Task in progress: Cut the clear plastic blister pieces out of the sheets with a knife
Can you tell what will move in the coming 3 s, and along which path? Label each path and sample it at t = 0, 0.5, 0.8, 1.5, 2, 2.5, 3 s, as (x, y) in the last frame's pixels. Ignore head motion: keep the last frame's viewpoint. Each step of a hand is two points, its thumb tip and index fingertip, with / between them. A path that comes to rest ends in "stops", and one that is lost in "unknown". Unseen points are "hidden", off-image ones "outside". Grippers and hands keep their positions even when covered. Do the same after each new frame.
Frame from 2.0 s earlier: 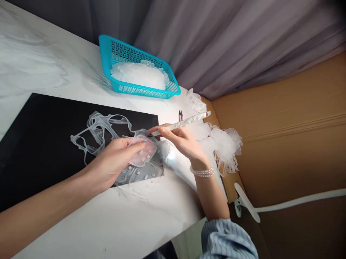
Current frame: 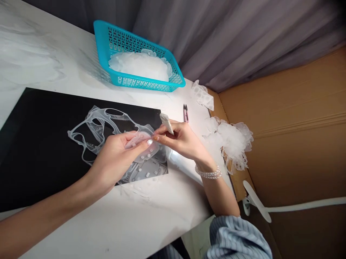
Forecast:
white-handled craft knife: (168, 124) (165, 131) (169, 126) (168, 129) (156, 128) (160, 136) (174, 125)
clear plastic blister sheet: (112, 132) (112, 132) (112, 132) (118, 131) (119, 133) stops
clear dotted blister piece: (144, 145) (143, 145) (145, 146) (145, 148) (144, 150) (143, 170) (139, 164)
left hand: (156, 139)/(154, 139) (156, 140)/(156, 140) (158, 140)/(158, 140) (157, 141)/(156, 140) (161, 147)/(159, 150) (159, 166)/(156, 174) (157, 151)/(150, 161)
right hand: (152, 135)/(152, 139) (156, 136)/(160, 145) (156, 136)/(158, 143) (158, 137)/(158, 142) (157, 134)/(158, 140) (154, 140)/(152, 143) (151, 146)/(154, 145)

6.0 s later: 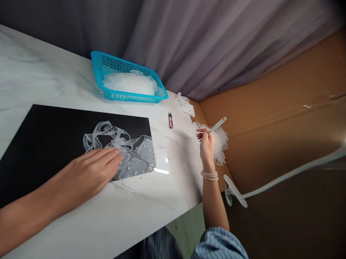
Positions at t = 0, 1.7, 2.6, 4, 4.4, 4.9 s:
white-handled craft knife: (215, 127) (136, 141) (172, 128) (150, 146) (142, 166) (137, 164)
clear plastic blister sheet: (123, 149) (115, 156) (137, 141) (131, 143) stops
left hand: (105, 166)/(122, 160) (87, 157)/(88, 145) (134, 165)/(142, 150) (126, 163)/(126, 145) stops
right hand: (206, 128)/(197, 131) (120, 137)/(127, 133) (162, 114)/(157, 117) (128, 141)/(125, 143) (130, 148)/(125, 145) (130, 147)/(121, 143)

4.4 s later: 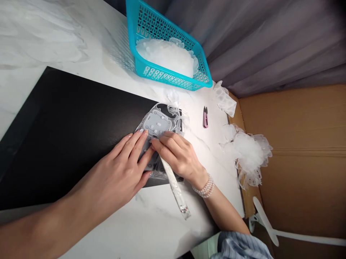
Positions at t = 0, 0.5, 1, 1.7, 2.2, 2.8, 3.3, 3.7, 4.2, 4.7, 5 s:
white-handled craft knife: (172, 179) (164, 172) (223, 99) (234, 89) (220, 91) (231, 97) (216, 116) (216, 117) (209, 127) (202, 123) (185, 133)
clear plastic blister sheet: (158, 140) (159, 139) (165, 143) (167, 145) (164, 146) (166, 143) (162, 144) (164, 145) (163, 147) stops
clear dotted blister piece: (157, 124) (158, 122) (191, 104) (182, 106) (183, 104) (179, 108) (153, 130) (155, 129) (154, 132) (150, 135) (151, 135)
left hand: (151, 168)/(151, 143) (150, 169)/(152, 143) (149, 167)/(154, 142) (152, 116)/(168, 134) (185, 122)/(184, 122) (162, 102)/(169, 113) (171, 122)/(167, 124) (174, 124)/(169, 122) (166, 126)/(162, 127) (164, 125)/(158, 126) (166, 125)/(157, 129)
right hand: (159, 150)/(152, 143) (157, 147)/(147, 139) (205, 94)/(204, 95) (206, 87)/(198, 89) (202, 87)/(200, 88) (197, 100)/(188, 101) (182, 113)/(171, 111) (181, 116)/(169, 116) (174, 121)/(162, 119) (178, 114)/(166, 116) (183, 109)/(174, 117)

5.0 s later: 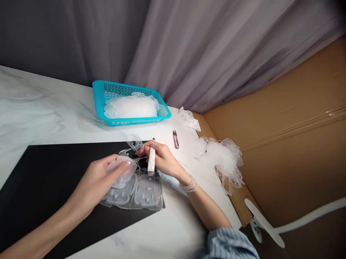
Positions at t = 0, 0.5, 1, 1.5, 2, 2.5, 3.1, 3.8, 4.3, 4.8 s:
white-handled craft knife: (152, 160) (149, 164) (142, 166) (146, 161) (154, 161) (147, 160) (146, 160) (144, 161) (144, 164) (147, 163)
clear dotted blister piece: (122, 171) (123, 168) (123, 168) (126, 170) (124, 163) (123, 165) (122, 168) (118, 173) (115, 175) (118, 172)
left hand: (134, 159)/(131, 162) (134, 162)/(129, 167) (133, 161)/(134, 160) (137, 163)/(137, 162) (137, 164)/(133, 158) (135, 160)/(132, 154) (135, 161)/(134, 159) (135, 165)/(134, 166) (133, 168)/(131, 169) (133, 168)/(132, 168)
right hand: (144, 143)/(141, 149) (134, 157)/(132, 161) (137, 157)/(134, 161) (139, 154)/(137, 158) (132, 158)/(136, 161) (131, 153)/(138, 157) (131, 153)/(136, 156) (130, 157)/(134, 160) (129, 160)/(132, 163) (132, 163)/(135, 164)

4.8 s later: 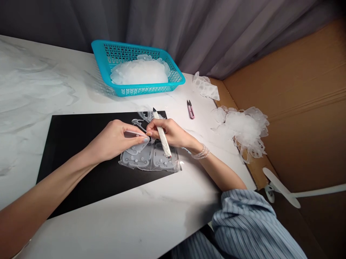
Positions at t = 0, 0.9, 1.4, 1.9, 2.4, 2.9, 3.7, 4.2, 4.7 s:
white-handled craft knife: (162, 134) (187, 138) (196, 128) (180, 80) (187, 77) (182, 139) (205, 135) (185, 152) (157, 136)
clear plastic blister sheet: (151, 148) (151, 148) (151, 148) (151, 148) (151, 148) (149, 145) (148, 143) (137, 142) (135, 140)
clear dotted blister piece: (136, 142) (139, 128) (145, 120) (148, 69) hidden hidden hidden hidden hidden
left hand: (149, 138)/(148, 138) (150, 128)/(147, 128) (141, 117)/(142, 108) (121, 97)/(123, 93) (127, 119)/(128, 110) (139, 130)/(139, 131) (148, 168)/(157, 165) (138, 178)/(150, 161) (133, 165)/(137, 142)
right hand: (147, 133)/(150, 135) (156, 132)/(152, 131) (165, 114)/(166, 117) (158, 63)/(156, 75) (169, 59)/(157, 73) (165, 136)/(174, 134) (187, 131)/(179, 125) (167, 150)/(156, 146) (150, 129)/(147, 129)

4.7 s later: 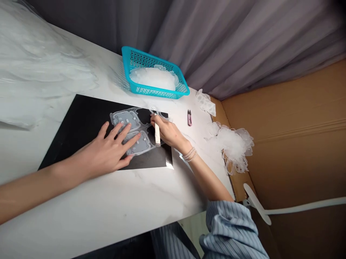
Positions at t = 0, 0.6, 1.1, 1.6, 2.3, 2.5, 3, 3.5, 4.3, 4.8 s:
white-handled craft knife: (157, 132) (174, 145) (167, 148) (162, 156) (158, 171) (164, 176) (150, 184) (171, 105) (165, 144) (162, 117)
left hand: (131, 151)/(139, 133) (137, 166)/(141, 151) (135, 177)/(131, 156) (144, 175)/(135, 158) (146, 175)/(134, 161) (147, 176)/(136, 159) (143, 180)/(134, 163) (146, 177)/(136, 156) (129, 168)/(125, 161) (142, 158)/(144, 141)
right hand: (153, 124)/(150, 124) (158, 134)/(149, 124) (148, 149)/(140, 144) (141, 158)/(135, 158) (137, 162)/(130, 162) (143, 162)/(134, 161) (138, 164)/(127, 162) (149, 113)/(145, 111) (138, 151)/(129, 152) (142, 124)/(138, 127)

